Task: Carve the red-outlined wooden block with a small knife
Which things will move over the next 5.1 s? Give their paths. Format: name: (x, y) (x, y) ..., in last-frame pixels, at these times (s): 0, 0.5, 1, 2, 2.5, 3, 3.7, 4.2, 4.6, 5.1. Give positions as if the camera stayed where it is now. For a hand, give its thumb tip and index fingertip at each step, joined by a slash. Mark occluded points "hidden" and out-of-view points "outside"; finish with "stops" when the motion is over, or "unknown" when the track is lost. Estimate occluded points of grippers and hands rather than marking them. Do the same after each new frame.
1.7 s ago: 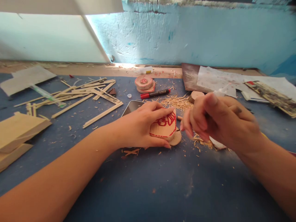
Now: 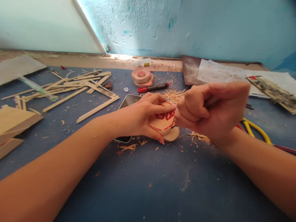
small wooden-handled carving knife: (208, 107) (204, 101) (222, 104) (214, 108) (203, 115) (206, 111) (200, 119) (202, 117) (201, 118) (194, 113)
right hand: (207, 85)/(214, 117) (195, 86)/(211, 111) (208, 91)/(224, 122) (197, 100)/(217, 124) (196, 101)/(218, 126) (198, 106)/(222, 128) (186, 113)/(208, 132) (188, 112)/(210, 133) (188, 115)/(211, 131) (186, 105)/(203, 128)

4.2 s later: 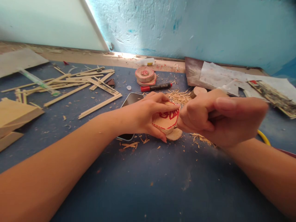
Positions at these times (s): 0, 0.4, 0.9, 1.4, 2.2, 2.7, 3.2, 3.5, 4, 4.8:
wooden block with red drawing: (165, 120) (165, 119) (164, 120) (164, 120) (162, 112) (161, 99) (158, 121) (158, 115) (161, 117) (165, 119)
small wooden-handled carving knife: (212, 115) (211, 116) (203, 112) (202, 117) (205, 98) (217, 81) (215, 96) (214, 93) (209, 100) (226, 104)
left hand: (166, 143)/(177, 119) (166, 142)/(178, 119) (167, 142)/(177, 121) (165, 142)/(175, 121) (166, 129)/(172, 105) (170, 112)/(163, 95) (171, 107)/(159, 100) (174, 122)/(164, 98) (171, 132)/(166, 97) (172, 132)/(173, 102)
right hand: (201, 108)/(218, 131) (201, 111)/(219, 129) (197, 102)/(210, 126) (197, 107)/(209, 132) (208, 82)/(210, 115) (218, 58)/(215, 94) (226, 69)/(216, 103) (230, 70)/(216, 107) (215, 85)/(210, 121) (264, 71)/(244, 126)

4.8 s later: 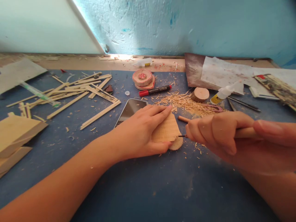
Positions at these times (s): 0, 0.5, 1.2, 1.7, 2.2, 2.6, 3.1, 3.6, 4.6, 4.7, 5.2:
small wooden-handled carving knife: (227, 134) (226, 141) (231, 120) (232, 129) (222, 134) (215, 136) (209, 129) (206, 137) (204, 133) (207, 133) (216, 129)
left hand: (171, 144)/(172, 110) (171, 142)/(172, 109) (159, 146)/(171, 125) (179, 125)/(165, 119) (176, 121)/(163, 118) (177, 121)/(164, 119) stops

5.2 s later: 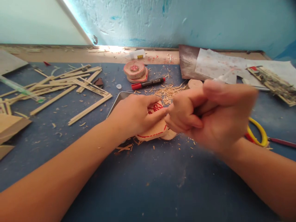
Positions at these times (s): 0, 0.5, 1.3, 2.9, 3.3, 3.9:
small wooden-handled carving knife: (203, 109) (201, 110) (202, 113) (205, 115) (201, 113) (196, 111)
left hand: (166, 109)/(154, 114) (166, 110)/(155, 114) (166, 111)/(155, 114) (167, 110)/(156, 114) (168, 109)/(156, 112) (164, 124)/(163, 98)
right hand: (186, 87)/(207, 127) (187, 83)/(208, 125) (185, 91)/(209, 131) (179, 95)/(211, 128) unknown

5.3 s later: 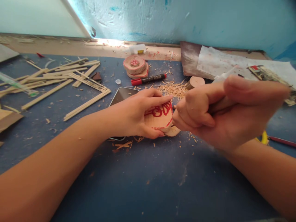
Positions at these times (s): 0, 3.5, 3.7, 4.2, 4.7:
small wooden-handled carving knife: (214, 107) hidden hidden (223, 114) (216, 114)
left hand: (163, 138)/(174, 114) (162, 139)/(172, 104) (163, 140)/(171, 105) stops

